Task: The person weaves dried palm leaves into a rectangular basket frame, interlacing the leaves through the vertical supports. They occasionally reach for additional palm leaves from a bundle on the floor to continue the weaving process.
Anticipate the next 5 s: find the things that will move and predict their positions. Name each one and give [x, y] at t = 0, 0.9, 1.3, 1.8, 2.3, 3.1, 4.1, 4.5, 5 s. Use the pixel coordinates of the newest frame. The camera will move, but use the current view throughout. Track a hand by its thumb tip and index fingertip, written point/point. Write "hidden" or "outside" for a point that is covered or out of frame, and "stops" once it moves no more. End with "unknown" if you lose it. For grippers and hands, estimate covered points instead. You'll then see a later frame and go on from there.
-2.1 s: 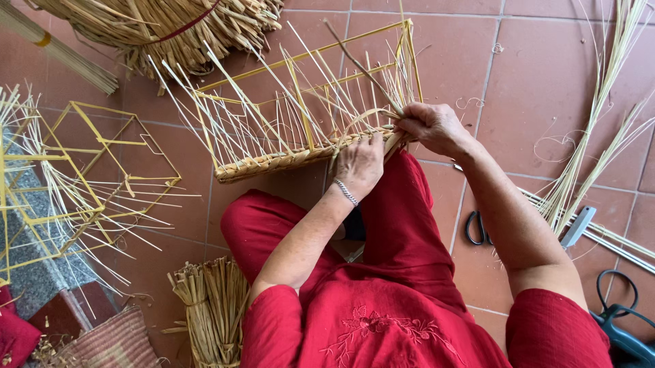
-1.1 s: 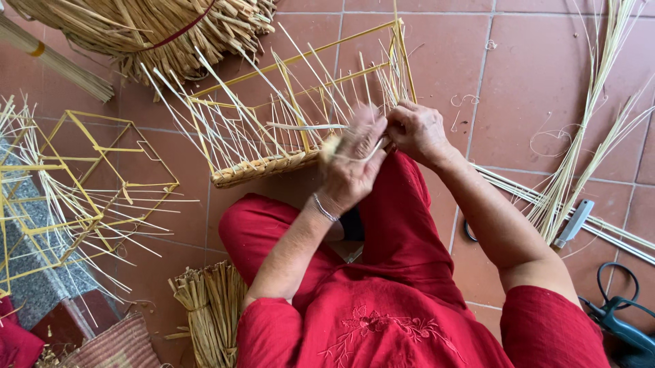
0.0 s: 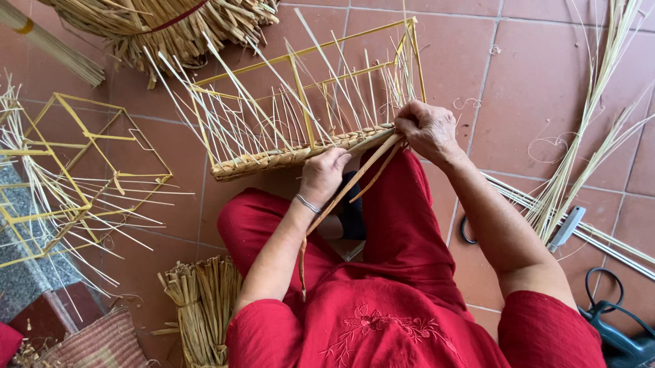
rectangular yellow basket frame with woven base: [312, 104] [305, 125] [321, 114] [326, 94] [330, 84] [352, 89] [332, 76] stops
long dried palm leaf: hidden hidden hidden hidden [337, 126] [341, 122] [330, 107] [342, 116] [352, 123]
dried palm leaf strip: [336, 199] [369, 181] [402, 160] [391, 168] [373, 163] [354, 171] [358, 146] [375, 153] [370, 163]
thin pale stick: hidden hidden hidden hidden hidden hidden [542, 62] [493, 35] hidden
left hand: [351, 153]/[348, 153] [200, 274]/[202, 272] [245, 287]/[250, 283] [225, 255]/[233, 256] [312, 135]/[309, 130] [363, 116]/[353, 109] [356, 96]/[359, 82] [382, 99]/[377, 90] [397, 93]/[400, 85]
right hand: [398, 119]/[399, 118] [404, 128]/[402, 126] [423, 126]/[424, 126] [424, 104]/[427, 104] [442, 92]/[438, 80] [538, 179]/[543, 164] [525, 77]/[525, 73] [477, 47]/[481, 41] [429, 95]/[425, 82]

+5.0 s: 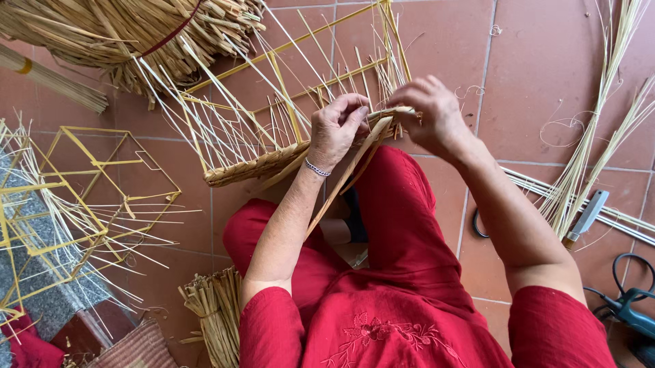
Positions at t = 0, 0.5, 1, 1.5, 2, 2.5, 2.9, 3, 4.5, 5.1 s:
long dried palm leaf: [322, 143] [318, 149] [316, 152] [317, 157] hidden hidden hidden hidden hidden hidden
dried palm leaf strip: [346, 179] [352, 194] [354, 192] [357, 135] [321, 135] [314, 97] [310, 133] [310, 136] [314, 155] [354, 206]
left hand: [365, 108]/[368, 100] [374, 105]/[373, 101] [375, 107]/[366, 92] [343, 145]/[342, 141] [343, 127]/[332, 126] [359, 109]/[354, 97] [361, 154]/[366, 139] [360, 154]/[343, 127] [358, 148]/[355, 134] [341, 152]/[358, 142]
right hand: [393, 110]/[386, 100] [390, 133]/[386, 125] [383, 117]/[385, 111] [389, 119]/[391, 89] [378, 134]/[375, 122] [383, 124]/[380, 119] [377, 126]/[375, 122] [376, 128]/[375, 127] [369, 127]/[369, 122] [369, 123]/[370, 118]

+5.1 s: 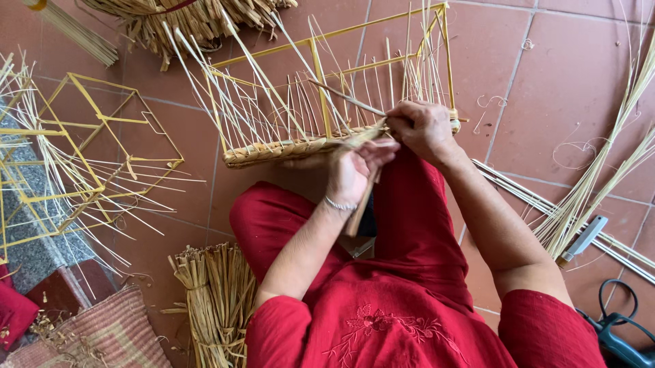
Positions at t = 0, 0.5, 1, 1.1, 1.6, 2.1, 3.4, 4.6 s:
long dried palm leaf: hidden hidden hidden hidden hidden [217, 184] [289, 144] [305, 166]
dried palm leaf strip: [363, 199] [363, 161] [354, 169] [358, 171] [353, 173] [351, 165] [374, 146] [339, 97]
left hand: [358, 144]/[377, 135] [355, 135]/[356, 117] [289, 188]/[287, 188] [330, 206]/[329, 202] [388, 166]/[391, 156] [238, 183]/[213, 169] [380, 117]/[376, 110] [365, 100]/[358, 103]

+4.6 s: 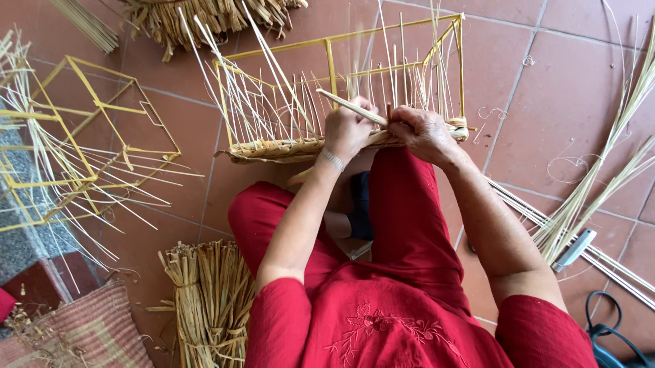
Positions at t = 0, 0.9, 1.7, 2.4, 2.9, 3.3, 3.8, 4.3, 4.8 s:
long dried palm leaf: [312, 172] hidden hidden [317, 102] [317, 147] [332, 146] [310, 156] [313, 151] [298, 80]
left hand: [375, 111]/[368, 113] [354, 134]/[353, 141] [348, 156]/[350, 136] [347, 121]/[351, 124] [348, 141]/[342, 128] [345, 146]/[337, 149] [361, 152]/[360, 132] [352, 148]/[353, 143] [353, 132]/[352, 132]
right hand: [393, 127]/[391, 122] [377, 126]/[382, 125] [378, 137]/[370, 126] [377, 127]/[376, 121] [371, 138]/[371, 133] [372, 121]/[375, 120] [364, 124]/[361, 120] [364, 131]/[360, 124] [367, 129]/[369, 125]

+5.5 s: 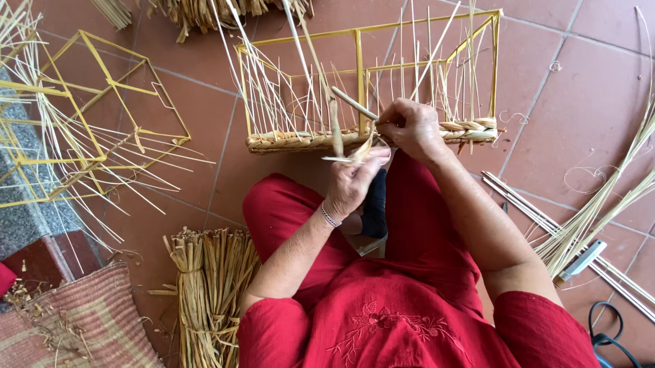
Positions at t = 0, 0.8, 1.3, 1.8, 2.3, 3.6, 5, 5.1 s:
rectangular yellow basket frame with woven base: [368, 86] [369, 90] [368, 90] [366, 86] [390, 87] [397, 80] stops
long dried palm leaf: [327, 97] [309, 150] [313, 145] [315, 141] [342, 149] [256, 110] hidden hidden
left hand: [374, 163]/[383, 158] [352, 143]/[361, 132] [346, 140]/[330, 144] [343, 130]/[326, 135] [370, 131]/[360, 136] [317, 141]/[319, 123] [375, 146]/[373, 135] [370, 140]/[382, 146]
right hand: [381, 126]/[384, 118] [379, 126]/[384, 125] [379, 125]/[386, 126] [500, 111]/[497, 108] [501, 92]/[509, 83] [404, 117]/[405, 109] [395, 111]/[399, 99] [396, 112]/[399, 98]

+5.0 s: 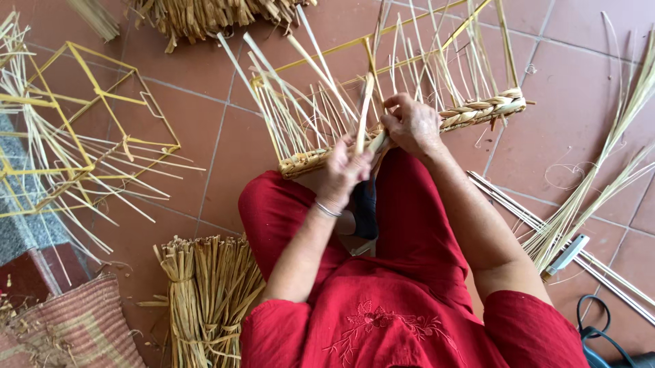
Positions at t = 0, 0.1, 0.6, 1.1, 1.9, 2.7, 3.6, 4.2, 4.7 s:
rectangular yellow basket frame with woven base: [387, 90] [386, 89] [385, 85] [386, 85] [384, 87] [383, 88] [384, 91] [382, 87] [363, 109]
left hand: [366, 151]/[364, 141] [361, 145]/[373, 151] [262, 168]/[284, 161] [243, 164]/[270, 148] [349, 146]/[348, 148] [361, 157]/[359, 148] [353, 157]/[347, 128] [344, 156]/[342, 152] [261, 185]/[258, 183]
right hand: [384, 117]/[389, 105] [385, 118]/[389, 104] [381, 122]/[379, 112] [378, 137]/[379, 130] [384, 133]/[380, 124] [380, 128]/[380, 120] [369, 137]/[371, 134] [368, 132]/[375, 127] [378, 140]/[377, 136]

